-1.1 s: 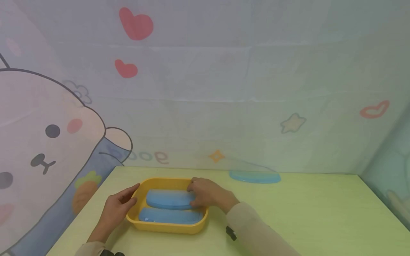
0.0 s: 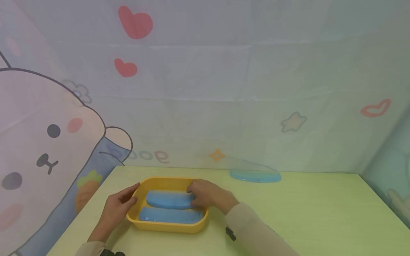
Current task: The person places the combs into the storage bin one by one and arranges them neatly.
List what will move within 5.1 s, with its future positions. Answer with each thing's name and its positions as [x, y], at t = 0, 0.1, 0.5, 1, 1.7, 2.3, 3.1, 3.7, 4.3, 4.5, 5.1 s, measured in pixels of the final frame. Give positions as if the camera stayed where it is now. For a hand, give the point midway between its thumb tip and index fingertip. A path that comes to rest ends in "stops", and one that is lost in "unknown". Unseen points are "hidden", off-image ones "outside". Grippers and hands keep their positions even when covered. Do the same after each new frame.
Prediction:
translucent blue comb: [256, 176] [256, 176] [256, 176] [256, 176] [256, 176] [256, 176] [255, 177] [253, 181] [253, 185] [252, 185] [245, 182]
right hand: [191, 196] [190, 194] [191, 184] [209, 174] [242, 172] [261, 176] [265, 178] [263, 181] [264, 187] [263, 188] [256, 182]

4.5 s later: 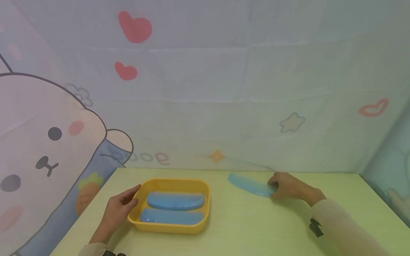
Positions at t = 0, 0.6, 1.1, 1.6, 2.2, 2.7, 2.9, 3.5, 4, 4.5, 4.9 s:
translucent blue comb: [252, 186] [245, 183] [232, 175] [209, 175] [185, 183] [177, 188] [175, 190] [175, 195] stops
right hand: [263, 188] [256, 183] [243, 177] [224, 177] [205, 182] [197, 186] [195, 188] [193, 191] [192, 192] [192, 193] [195, 195]

